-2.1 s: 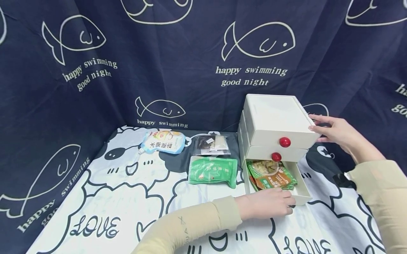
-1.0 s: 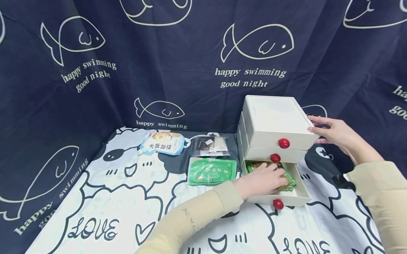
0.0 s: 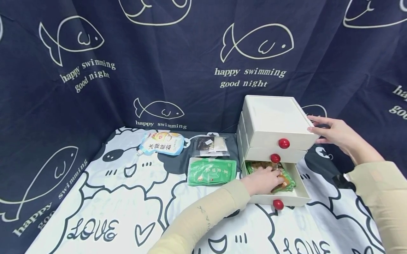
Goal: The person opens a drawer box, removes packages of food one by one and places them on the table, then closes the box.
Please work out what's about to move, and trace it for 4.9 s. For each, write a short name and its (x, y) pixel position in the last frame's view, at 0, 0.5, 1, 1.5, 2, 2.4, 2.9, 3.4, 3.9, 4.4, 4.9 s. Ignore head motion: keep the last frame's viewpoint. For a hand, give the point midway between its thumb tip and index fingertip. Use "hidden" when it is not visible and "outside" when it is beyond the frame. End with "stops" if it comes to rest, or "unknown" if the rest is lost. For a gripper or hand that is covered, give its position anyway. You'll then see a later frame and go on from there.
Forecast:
green and brown soup packet: (271, 175) (269, 175) (267, 175) (267, 175) (268, 176) (268, 176) (266, 176) (261, 176) (255, 176) (247, 175) (236, 173)
left hand: (286, 188) (284, 185) (279, 184) (281, 182) (283, 182) (284, 184) (279, 184) (271, 186) (262, 186) (254, 185) (241, 182)

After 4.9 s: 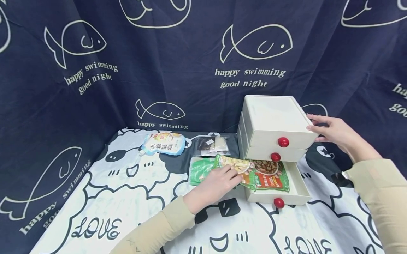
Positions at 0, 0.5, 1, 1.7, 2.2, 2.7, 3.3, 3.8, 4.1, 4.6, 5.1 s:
green and brown soup packet: (236, 171) (221, 165) (204, 162) (187, 162) (175, 161) (166, 162) (162, 162) (161, 164) (161, 166) (160, 169) (160, 170)
left hand: (241, 180) (226, 173) (209, 170) (191, 169) (179, 168) (168, 168) (165, 168) (164, 170) (163, 171) (164, 174) (165, 176)

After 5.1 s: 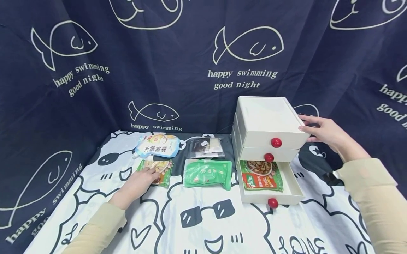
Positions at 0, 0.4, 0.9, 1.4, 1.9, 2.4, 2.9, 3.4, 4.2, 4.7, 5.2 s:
left hand: (159, 178) (157, 180) (164, 185) (179, 175) (192, 171) (205, 168) (217, 168) (226, 167) (239, 168) (246, 168) (254, 173)

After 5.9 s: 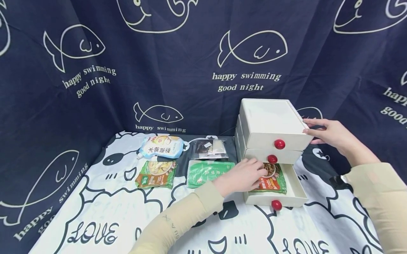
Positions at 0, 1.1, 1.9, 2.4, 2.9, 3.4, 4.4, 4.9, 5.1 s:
left hand: (267, 179) (276, 189) (276, 187) (278, 185) (280, 186) (279, 188) (280, 180) (282, 179) (283, 179)

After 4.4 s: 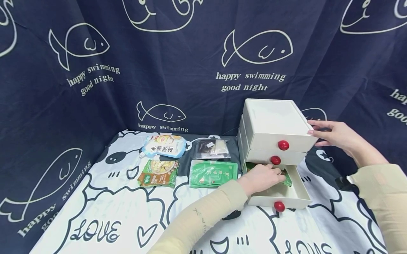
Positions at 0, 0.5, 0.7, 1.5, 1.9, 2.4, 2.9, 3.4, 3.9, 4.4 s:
green and orange soup packet: (269, 174) (270, 174) (271, 173) (272, 174) (273, 175) (274, 178) (271, 179) (264, 179) (254, 177) (245, 177)
left hand: (283, 181) (286, 180) (287, 180) (288, 179) (290, 182) (291, 184) (287, 185) (277, 186) (265, 182) (255, 181)

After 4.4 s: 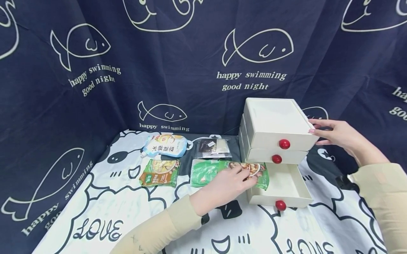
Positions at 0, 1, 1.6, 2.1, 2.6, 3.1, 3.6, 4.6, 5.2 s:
green and orange soup packet: (245, 176) (221, 179) (217, 188) (216, 197) (215, 202) (213, 204) stops
left hand: (256, 180) (231, 187) (228, 198) (228, 210) (227, 216) (227, 218) (226, 221) (226, 224) (232, 224)

